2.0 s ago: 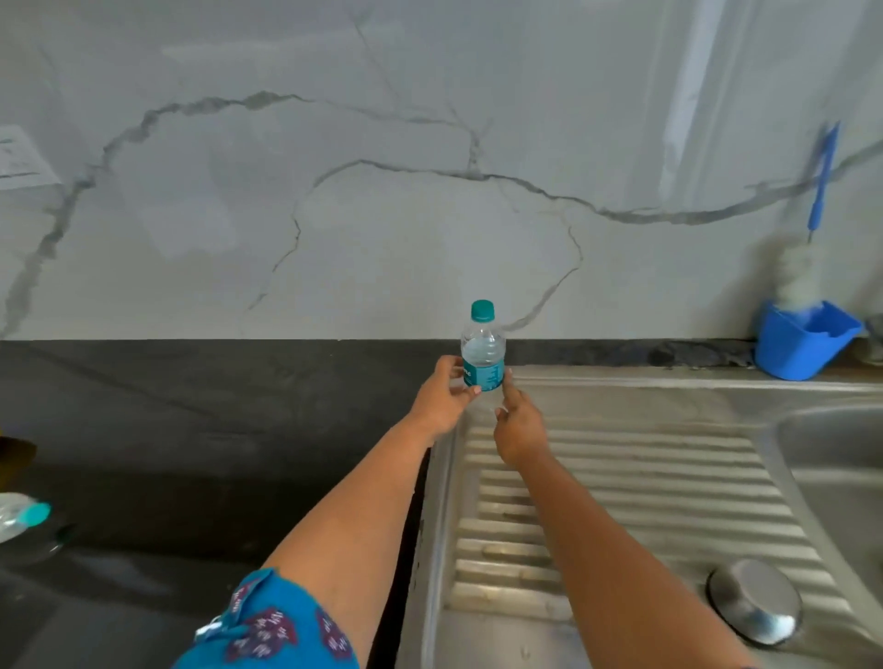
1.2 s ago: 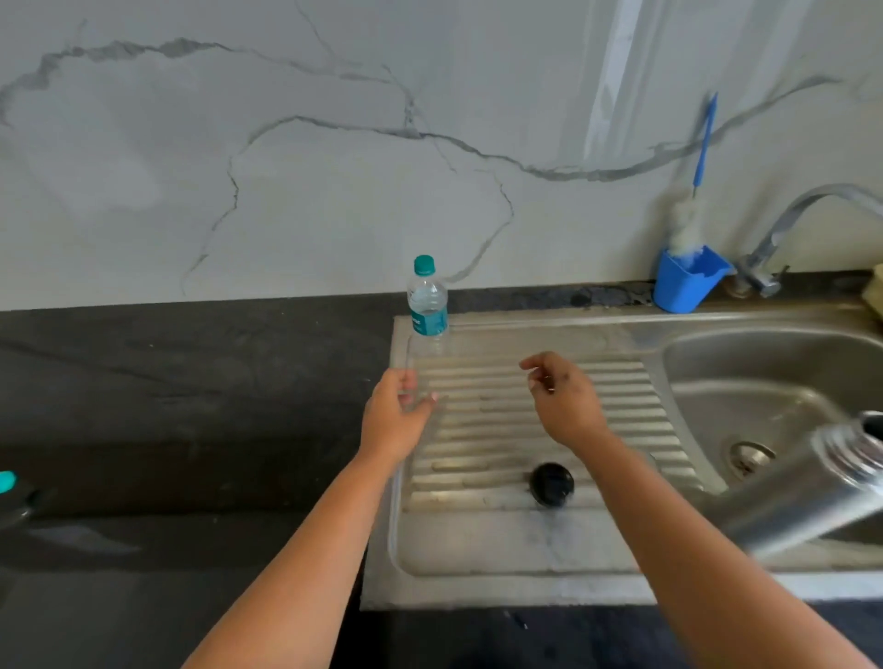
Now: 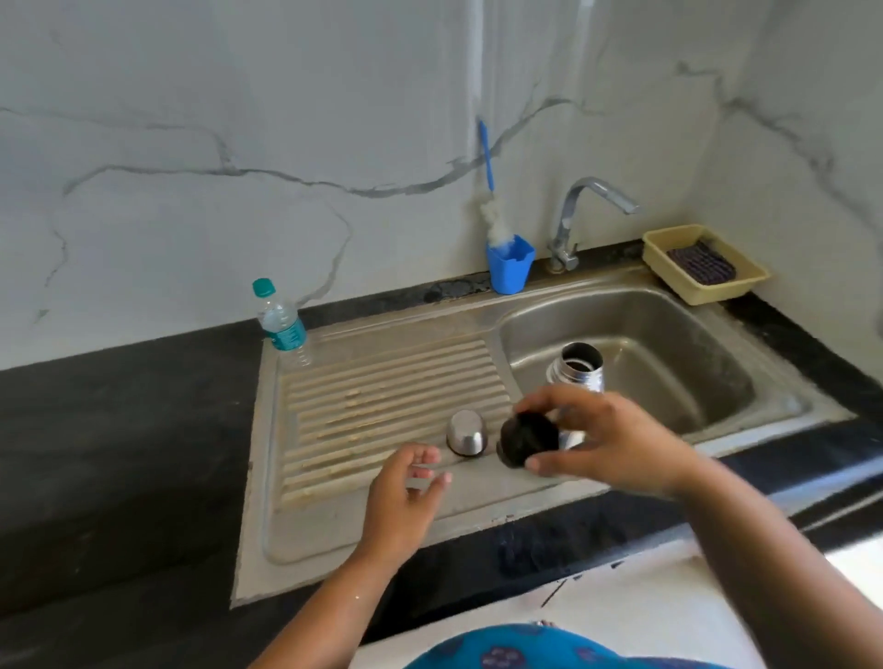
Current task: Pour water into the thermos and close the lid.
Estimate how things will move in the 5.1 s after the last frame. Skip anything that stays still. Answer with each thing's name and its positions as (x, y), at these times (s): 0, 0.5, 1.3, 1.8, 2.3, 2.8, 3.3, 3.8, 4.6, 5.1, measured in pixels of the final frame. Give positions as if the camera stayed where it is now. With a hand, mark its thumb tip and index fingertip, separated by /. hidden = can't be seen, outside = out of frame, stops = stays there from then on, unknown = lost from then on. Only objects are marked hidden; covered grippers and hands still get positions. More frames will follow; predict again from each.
steel thermos flask: (571, 390) (564, 417) (571, 423) (573, 422) (575, 421) (579, 419) (580, 418) (585, 418) (576, 421) (576, 421)
black thermos stopper: (527, 439) (597, 341) (586, 358) (582, 358) (586, 365) (578, 358) (587, 366) (579, 363) (595, 358) (595, 358)
left hand: (457, 479)/(450, 457) (590, 452)/(540, 393) (578, 439)/(553, 398) (586, 434)/(558, 392) (581, 436)/(561, 391) (586, 435)/(559, 393) (583, 435)/(559, 394) (587, 437)/(559, 398) (442, 446)/(417, 411) (391, 463)/(366, 432)
right hand: (541, 461)/(526, 406) (609, 359)/(578, 312) (582, 382)/(566, 343) (566, 373)/(572, 350) (587, 386)/(543, 351) (556, 373)/(584, 358) (586, 393)/(556, 355) (550, 382)/(580, 359) (496, 390)/(480, 365) (458, 445)/(442, 417)

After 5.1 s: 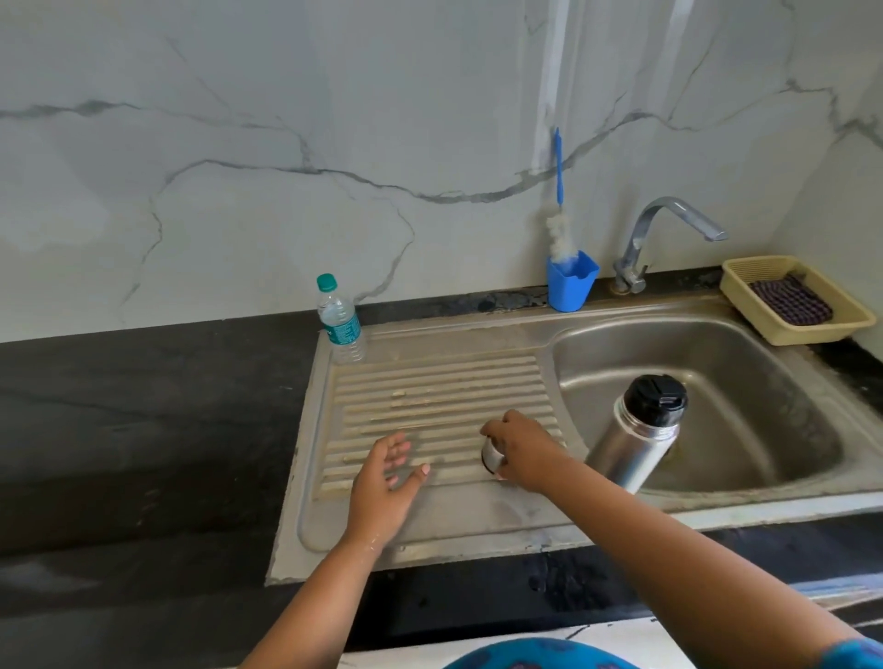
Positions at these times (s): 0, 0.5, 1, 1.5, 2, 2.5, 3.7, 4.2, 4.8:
steel thermos flask: (629, 452) (629, 452) (645, 461) (645, 457) (640, 459) (642, 464) (644, 450) (621, 388) (492, 267)
steel thermos cup lid: (495, 454) (713, 356) (652, 407) (661, 399) (656, 398) (638, 399) (635, 401) (605, 357) (481, 235)
left hand: (428, 472)/(407, 436) (592, 477)/(570, 418) (653, 472)/(629, 423) (649, 465)/(626, 421) (640, 464)/(627, 418) (642, 469)/(622, 429) (609, 472)/(599, 423) (588, 423)/(570, 369) (484, 291)/(470, 265)
right hand: (498, 463)/(484, 431) (709, 398)/(671, 317) (659, 429)/(620, 383) (655, 403)/(639, 374) (635, 416)/(623, 349) (600, 402)/(645, 386) (639, 500)/(630, 443) (599, 441)/(588, 406) (493, 305)/(487, 262)

